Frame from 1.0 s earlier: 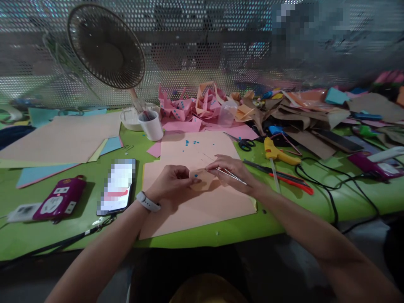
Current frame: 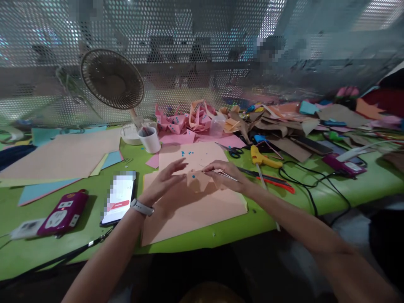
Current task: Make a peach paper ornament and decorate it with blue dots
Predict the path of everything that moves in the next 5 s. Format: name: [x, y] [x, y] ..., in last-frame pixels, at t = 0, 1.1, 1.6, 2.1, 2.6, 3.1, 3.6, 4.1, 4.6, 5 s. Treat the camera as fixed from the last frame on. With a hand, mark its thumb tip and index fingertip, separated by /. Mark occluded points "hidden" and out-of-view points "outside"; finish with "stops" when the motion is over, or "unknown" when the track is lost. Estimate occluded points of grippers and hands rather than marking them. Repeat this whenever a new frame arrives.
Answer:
folded peach paper ornament: [199, 179] [197, 171] [188, 158] [196, 167] [196, 166] [195, 162] stops
metal tweezers: [222, 174] [243, 173] [209, 159] stops
yellow hot glue gun: [262, 158] [262, 158] [262, 158] [260, 159] [235, 147] [215, 165] [209, 170] stops
left hand: [186, 178]/[186, 158] [185, 176]/[183, 159] [179, 169]/[174, 152] [182, 173]/[177, 155] [181, 169]/[177, 156] stops
right hand: [207, 173]/[202, 173] [229, 172]/[220, 167] [238, 164]/[227, 159] [270, 166]/[263, 156] [228, 157]/[230, 152] [206, 175]/[204, 172] [202, 179]/[207, 179] stops

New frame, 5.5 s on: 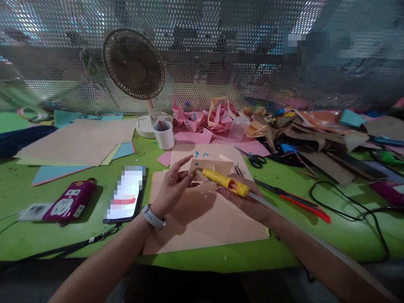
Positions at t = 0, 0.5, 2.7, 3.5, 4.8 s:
folded peach paper ornament: [212, 168] [212, 168] [198, 155] [188, 149] [188, 149]
metal tweezers: [239, 171] [239, 171] [239, 171] [266, 160] [234, 146]
yellow hot glue gun: [227, 182] [227, 182] [292, 169] hidden [294, 176]
left hand: [197, 173]/[193, 156] [197, 173]/[193, 156] [182, 163]/[174, 150] [173, 158]/[163, 147] [172, 158]/[163, 147]
right hand: [219, 189]/[222, 190] [219, 190]/[223, 190] [286, 169]/[286, 170] [262, 162]/[256, 147] [219, 143]/[216, 149]

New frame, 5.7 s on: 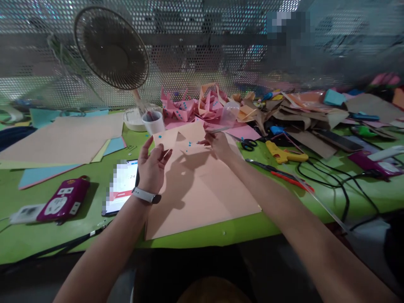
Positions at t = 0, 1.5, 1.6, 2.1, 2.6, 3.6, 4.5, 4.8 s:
folded peach paper ornament: [180, 136] [183, 140] [183, 140] [186, 143] [188, 146] [189, 148] [191, 153] [189, 153]
metal tweezers: [218, 130] [214, 137] [215, 136] [236, 116] [208, 136] [209, 136] [213, 132] [200, 142]
small blue dot: hidden hidden hidden [207, 119] [177, 145] [180, 146] [181, 150] [182, 150]
left hand: [164, 146]/[154, 139] [168, 148]/[159, 140] [168, 148]/[159, 140] [173, 150]/[163, 138] [177, 150]/[169, 140] [178, 152]/[172, 141] [181, 153]/[173, 141] [182, 153]/[174, 141]
right hand: [203, 132]/[203, 136] [198, 142]/[198, 142] [199, 140]/[199, 142] [225, 111]/[222, 115] [193, 135]/[190, 137] [192, 137]/[191, 139] [203, 128]/[197, 122] [193, 146]/[188, 136]

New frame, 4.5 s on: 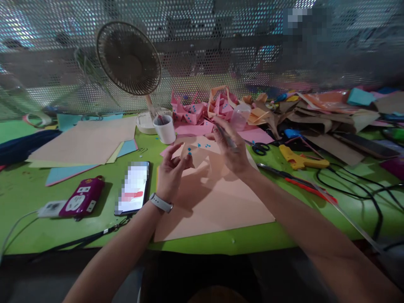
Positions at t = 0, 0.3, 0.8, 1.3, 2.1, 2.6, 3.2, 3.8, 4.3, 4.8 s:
folded peach paper ornament: [199, 157] [198, 157] [195, 159] [195, 160] [196, 145] [192, 143] [195, 146] [194, 149] [199, 148] [200, 148]
metal tweezers: [223, 136] [209, 146] [207, 149] [207, 151] [233, 135] [238, 148] stops
yellow hot glue gun: [300, 160] [300, 160] [300, 160] [300, 160] [300, 160] [300, 160] [302, 154] [226, 151] [217, 163] [219, 163]
small blue dot: [190, 153] [191, 153] hidden hidden [180, 144] [178, 143] [181, 145] [183, 146] [187, 147] [188, 147]
left hand: [190, 156]/[183, 144] [191, 156]/[183, 144] [191, 157]/[183, 146] [191, 157]/[182, 145] [184, 151]/[176, 147] [182, 150]/[174, 146] [185, 151]/[178, 148] [186, 155]/[179, 147] [188, 156]/[183, 147] [188, 156]/[183, 146]
right hand: [213, 132]/[206, 126] [202, 149]/[198, 139] [199, 153]/[196, 146] [198, 155]/[195, 149] [236, 132]/[227, 131] [276, 143]/[266, 136] [309, 162]/[301, 150] [220, 165]/[217, 158] [217, 173]/[212, 167] [219, 172]/[215, 165]

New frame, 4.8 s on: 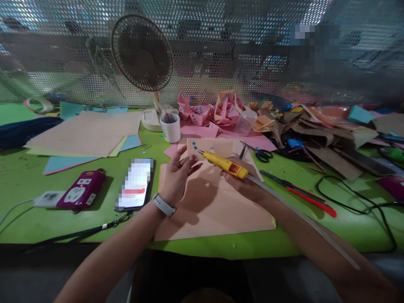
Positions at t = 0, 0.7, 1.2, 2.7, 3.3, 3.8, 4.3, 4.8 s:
folded peach paper ornament: [208, 149] [209, 150] [209, 150] [209, 150] [209, 150] [205, 149] [200, 145] [200, 144]
yellow hot glue gun: [227, 166] [224, 167] [224, 167] [223, 171] [234, 168] [288, 151] [299, 162] [300, 164]
small blue dot: [196, 147] [196, 149] [196, 149] [196, 148] [196, 148] [193, 146] [187, 143] [186, 142]
left hand: [196, 156]/[190, 146] [197, 156]/[191, 147] [197, 157]/[191, 147] [197, 157]/[191, 147] [197, 157]/[192, 151] [193, 155]/[187, 154] [186, 152]/[182, 150] [187, 152]/[180, 151]
right hand: [225, 176]/[221, 168] [224, 177]/[220, 169] [225, 178]/[220, 168] [224, 175]/[218, 166] [232, 172]/[228, 160] [289, 158]/[283, 152] [305, 170]/[299, 161] [308, 166]/[304, 160]

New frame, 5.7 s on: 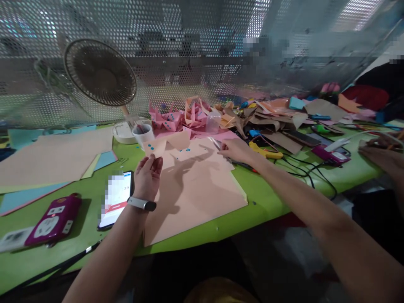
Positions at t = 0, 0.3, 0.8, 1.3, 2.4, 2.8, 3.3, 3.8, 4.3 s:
folded peach paper ornament: [167, 144] [167, 144] [164, 146] [163, 146] [165, 148] [166, 149] [167, 149] [175, 152] [177, 152]
metal tweezers: [215, 144] [207, 157] [200, 145] [198, 144] [201, 146] [203, 143] [214, 132] [193, 145] [193, 145]
small blue dot: [152, 149] [152, 149] [149, 150] [150, 151] [152, 152] [153, 153] [155, 152] [166, 153] [168, 152]
small blue dot: hidden hidden hidden hidden hidden hidden [200, 136] [170, 156] [171, 156]
left hand: [155, 155]/[149, 157] [154, 156]/[148, 157] [151, 158]/[146, 158] [151, 159]/[148, 158] [153, 161]/[150, 158] [154, 161]/[151, 159] [157, 158]/[151, 160] [167, 159]/[162, 159] [168, 159]/[165, 159]
right hand: [219, 152]/[223, 152] [217, 162]/[210, 156] [202, 144]/[197, 136] [194, 150]/[196, 156] [197, 149]/[194, 148] [198, 146]/[195, 147] [208, 131]/[206, 133] [187, 148]/[185, 149] [186, 148]/[185, 149]

